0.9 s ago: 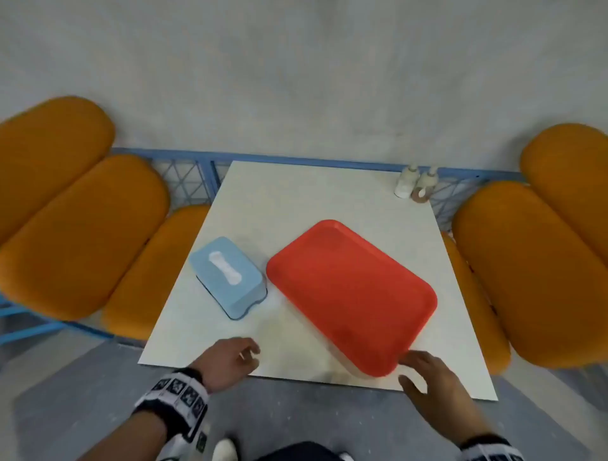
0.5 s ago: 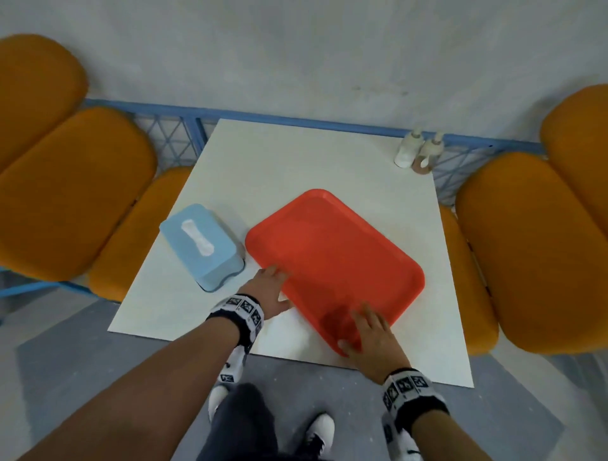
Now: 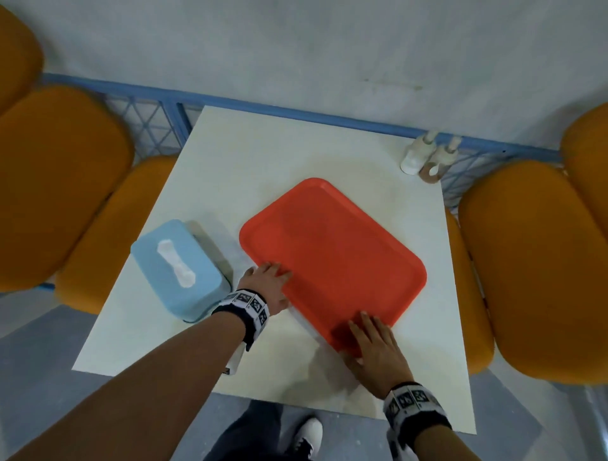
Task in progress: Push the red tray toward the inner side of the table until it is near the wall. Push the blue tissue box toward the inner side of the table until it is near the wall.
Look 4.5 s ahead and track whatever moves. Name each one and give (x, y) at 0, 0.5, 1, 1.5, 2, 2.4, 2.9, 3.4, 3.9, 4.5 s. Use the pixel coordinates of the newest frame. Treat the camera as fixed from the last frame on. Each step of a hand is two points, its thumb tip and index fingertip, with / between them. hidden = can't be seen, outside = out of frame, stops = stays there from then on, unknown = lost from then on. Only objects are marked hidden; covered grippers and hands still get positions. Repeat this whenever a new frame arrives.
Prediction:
red plastic tray: (333, 261) (320, 198) (311, 167) (323, 154) (330, 158) (334, 158) stops
left hand: (290, 299)/(291, 269) (291, 234)/(290, 217) (273, 207)/(270, 190) (281, 187)/(283, 188) (285, 188)/(286, 191) (287, 189)/(290, 192) (285, 186)/(285, 192) (285, 184)/(285, 190) (256, 172)/(260, 167) (148, 289)/(148, 225)
right hand: (343, 353)/(351, 324) (342, 272)/(348, 248) (352, 230)/(349, 220) (371, 202)/(367, 196) (377, 207)/(372, 200) (385, 208)/(376, 200) (383, 206)/(375, 199) (383, 203)/(375, 198) (356, 207)/(354, 193) (164, 328)/(220, 263)

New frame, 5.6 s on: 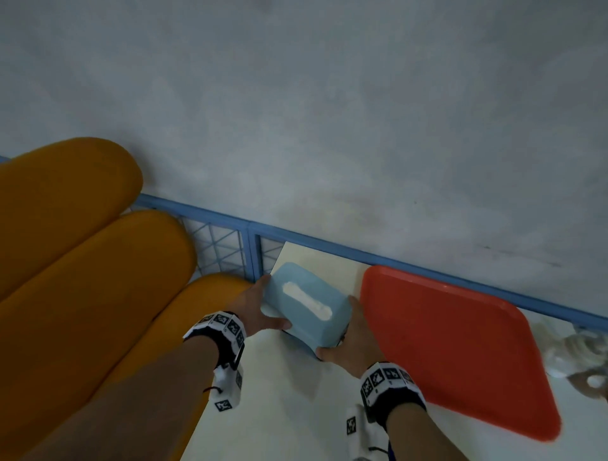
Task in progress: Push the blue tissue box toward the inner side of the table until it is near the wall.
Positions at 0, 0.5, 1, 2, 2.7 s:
blue tissue box: (307, 306) (298, 296) (301, 269) (311, 247) (311, 248)
left hand: (291, 325)/(268, 275) (283, 312)/(287, 285) (277, 283)/(282, 268) (292, 260)/(299, 247) (288, 260)/(298, 253)
right hand: (312, 355)/(343, 298) (319, 336)/(320, 322) (345, 292)/(337, 278) (335, 271)/(337, 257) (337, 272)/(336, 260)

